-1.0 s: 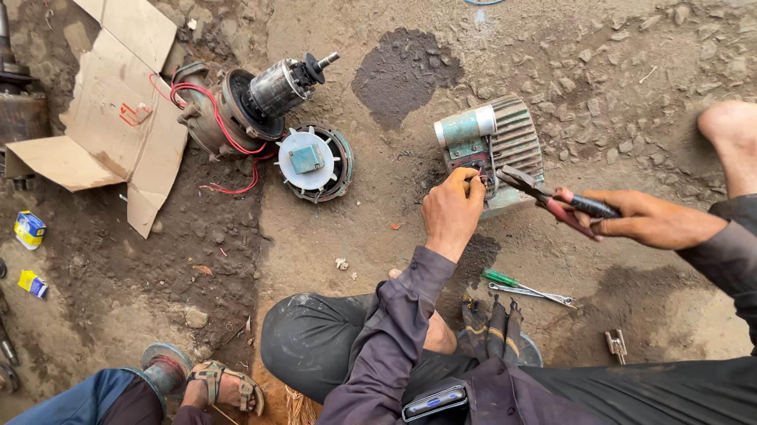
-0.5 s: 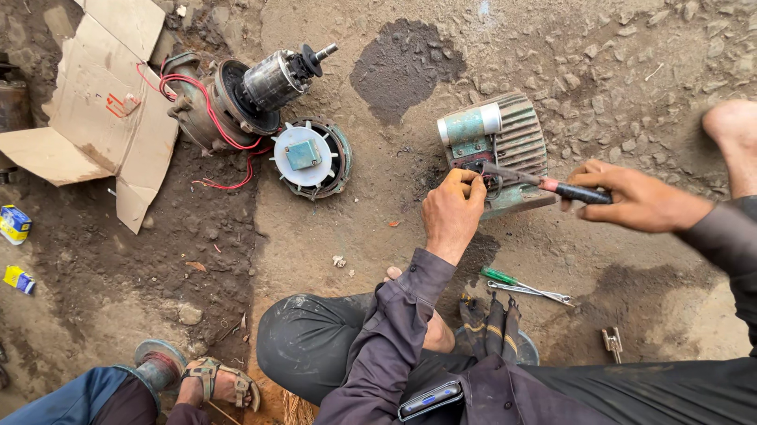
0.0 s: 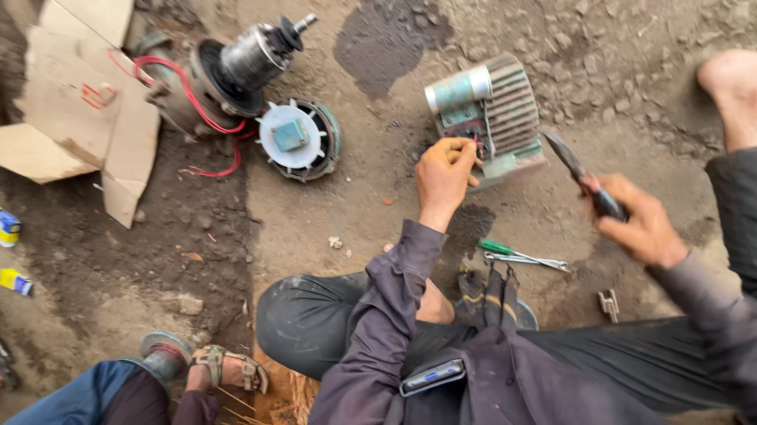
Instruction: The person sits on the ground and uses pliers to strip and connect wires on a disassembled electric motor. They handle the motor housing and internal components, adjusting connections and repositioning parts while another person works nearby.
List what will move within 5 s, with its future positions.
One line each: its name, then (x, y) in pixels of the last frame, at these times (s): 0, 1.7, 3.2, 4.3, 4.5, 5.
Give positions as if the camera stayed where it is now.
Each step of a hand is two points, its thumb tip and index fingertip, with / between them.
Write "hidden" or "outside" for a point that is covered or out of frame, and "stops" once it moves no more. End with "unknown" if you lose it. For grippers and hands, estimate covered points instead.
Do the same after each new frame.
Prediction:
red and black handled pliers: (587, 183) (529, 205) (495, 159) (480, 161) stops
finned teal motor housing with capacitor: (490, 120) (456, 115) (470, 117) (480, 125) stops
left hand: (472, 143)/(473, 145) (450, 196)/(469, 183) (441, 116)/(432, 116) (450, 134)/(441, 134) (450, 134)/(445, 136) (452, 138)/(449, 139)
right hand: (600, 225)/(583, 196) (511, 214)/(516, 205) (492, 197)/(484, 175) (491, 162)/(475, 174) (492, 169)/(483, 179) (489, 167)/(487, 180)

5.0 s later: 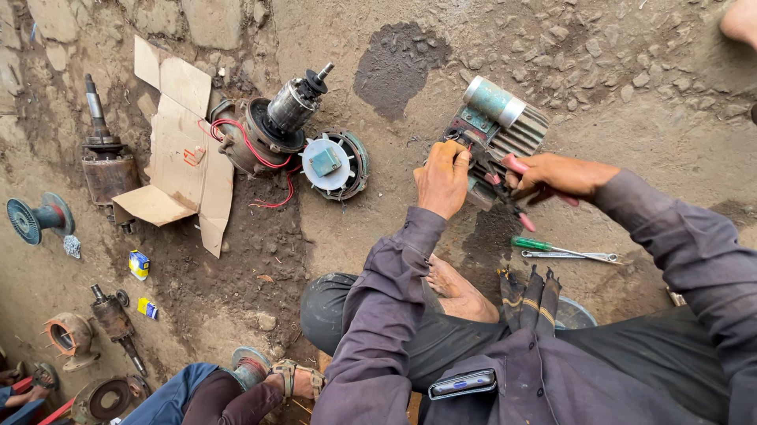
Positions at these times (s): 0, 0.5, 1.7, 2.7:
red and black handled pliers: (504, 172) (517, 170) (538, 186) (551, 111)
left hand: (466, 152)/(464, 154) (475, 159)/(471, 156) (476, 172)/(471, 168) (551, 188)/(510, 154)
right hand: (512, 175)/(514, 188) (518, 174)/(505, 175) (541, 207)/(528, 195) (587, 94)/(549, 89)

